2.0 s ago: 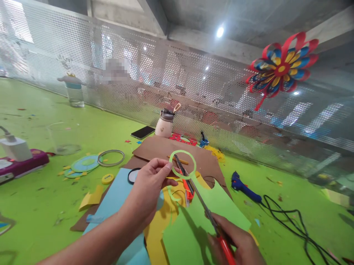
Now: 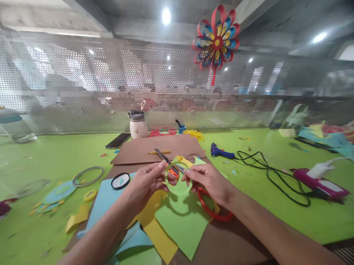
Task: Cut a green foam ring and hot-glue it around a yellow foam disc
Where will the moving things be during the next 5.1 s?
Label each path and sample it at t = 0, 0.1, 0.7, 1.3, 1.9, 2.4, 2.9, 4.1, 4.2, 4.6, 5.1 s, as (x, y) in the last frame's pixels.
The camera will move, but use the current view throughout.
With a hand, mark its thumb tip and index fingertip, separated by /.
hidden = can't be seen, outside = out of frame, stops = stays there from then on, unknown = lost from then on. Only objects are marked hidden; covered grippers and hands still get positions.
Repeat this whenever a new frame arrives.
green foam ring: (179, 179) (179, 179) (179, 182) (181, 180) (187, 176) (189, 174) (191, 175) (188, 182) (188, 181) stops
yellow foam disc: hidden hidden hidden hidden (131, 213) (131, 213) (131, 213) (134, 214) (134, 215) (135, 215) (114, 193)
left hand: (166, 165)/(172, 171) (170, 169)/(173, 175) (173, 171)/(172, 181) (174, 177)/(173, 182) (150, 153)/(155, 162) (119, 168)/(117, 166) (119, 196)/(127, 171) (131, 216)/(125, 212) (131, 217)/(126, 211) (132, 222)/(127, 211) (116, 193)/(112, 190)
right hand: (185, 171)/(182, 181) (184, 171)/(182, 181) (192, 160)/(181, 175) (187, 169)/(185, 177) (190, 167)/(190, 174) (194, 165)/(191, 168) (196, 164)/(194, 169) (193, 171)/(193, 178) stops

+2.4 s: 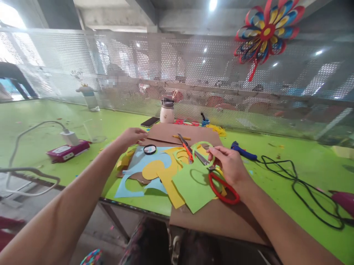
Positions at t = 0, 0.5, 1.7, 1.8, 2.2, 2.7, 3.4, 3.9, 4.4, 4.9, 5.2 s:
yellow foam disc: (153, 170) (153, 170) (155, 172) (155, 172) (156, 172) (146, 151) (191, 148) (192, 152) (194, 155) (196, 155) (190, 152)
left hand: (151, 136)/(148, 135) (147, 157)/(154, 142) (154, 171)/(150, 168) (154, 172)/(151, 168) (154, 175)/(151, 168) (148, 150)/(145, 149) (189, 144)/(187, 150) (192, 147)/(192, 153) (191, 150)/(198, 152) (193, 149)/(199, 152) (188, 148)/(189, 153)

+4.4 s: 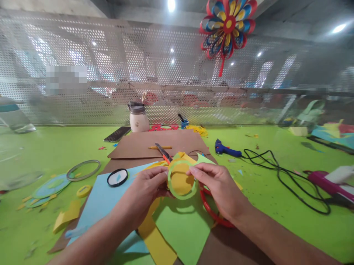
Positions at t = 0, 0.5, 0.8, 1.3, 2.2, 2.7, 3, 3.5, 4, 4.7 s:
green foam ring: (183, 180) (184, 175) (184, 173) (182, 179) (181, 184) (182, 196) stops
yellow foam disc: (180, 179) (182, 178) (174, 175) (169, 169) (162, 163) (161, 161) (165, 163) (161, 160) stops
left hand: (175, 174)/(184, 174) (176, 173)/(185, 174) (170, 172)/(172, 177) (167, 168)/(168, 170) (159, 167)/(161, 164) (158, 164)/(158, 161) (160, 165)/(160, 163) (157, 163)/(158, 158) (160, 166)/(159, 160) (158, 163)/(155, 163)
right hand: (190, 171)/(185, 174) (191, 167)/(189, 172) (192, 168)/(188, 167) (189, 172)/(186, 177) (186, 175)/(184, 181) (190, 184)/(188, 188) (197, 171)/(199, 180) (197, 168)/(197, 167) (192, 173)/(192, 171) (178, 186)/(177, 180)

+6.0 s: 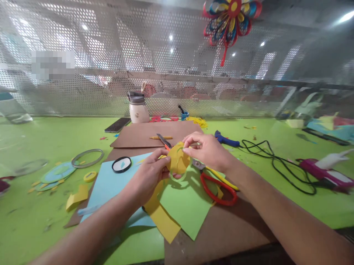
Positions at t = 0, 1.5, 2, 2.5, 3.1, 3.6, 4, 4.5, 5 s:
left hand: (176, 158)/(174, 156) (173, 157)/(179, 157) (179, 159)/(179, 159) (176, 154)/(179, 156) (175, 156)/(185, 154) (177, 157)/(186, 156) (177, 157)/(183, 154) (182, 162)/(184, 157) (175, 157)/(184, 155)
right hand: (185, 150)/(185, 151) (187, 152)/(189, 151) (187, 146)/(186, 145) (185, 152)/(186, 157) (185, 155)/(185, 161) (185, 154)/(185, 161) (184, 152)/(186, 161) (184, 154)/(187, 163) (183, 156)/(184, 163)

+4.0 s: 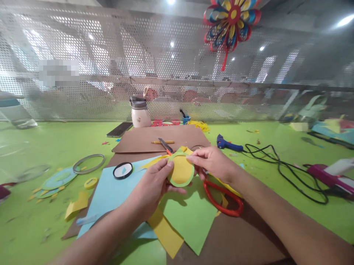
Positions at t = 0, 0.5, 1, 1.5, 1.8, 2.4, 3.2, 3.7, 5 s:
left hand: (180, 163)/(186, 159) (185, 169)/(187, 162) (178, 163)/(187, 161) (173, 160)/(183, 161) (173, 160)/(183, 161) (173, 162)/(181, 161) (171, 157)/(186, 161) (172, 160)/(180, 159) (176, 163)/(187, 165)
right hand: (187, 158)/(189, 167) (187, 160)/(191, 169) (186, 162)/(187, 169) (184, 169)/(191, 176) (183, 171)/(192, 177) (184, 170)/(189, 177) (184, 172)/(192, 178) (182, 176)/(189, 181) (187, 163)/(189, 167)

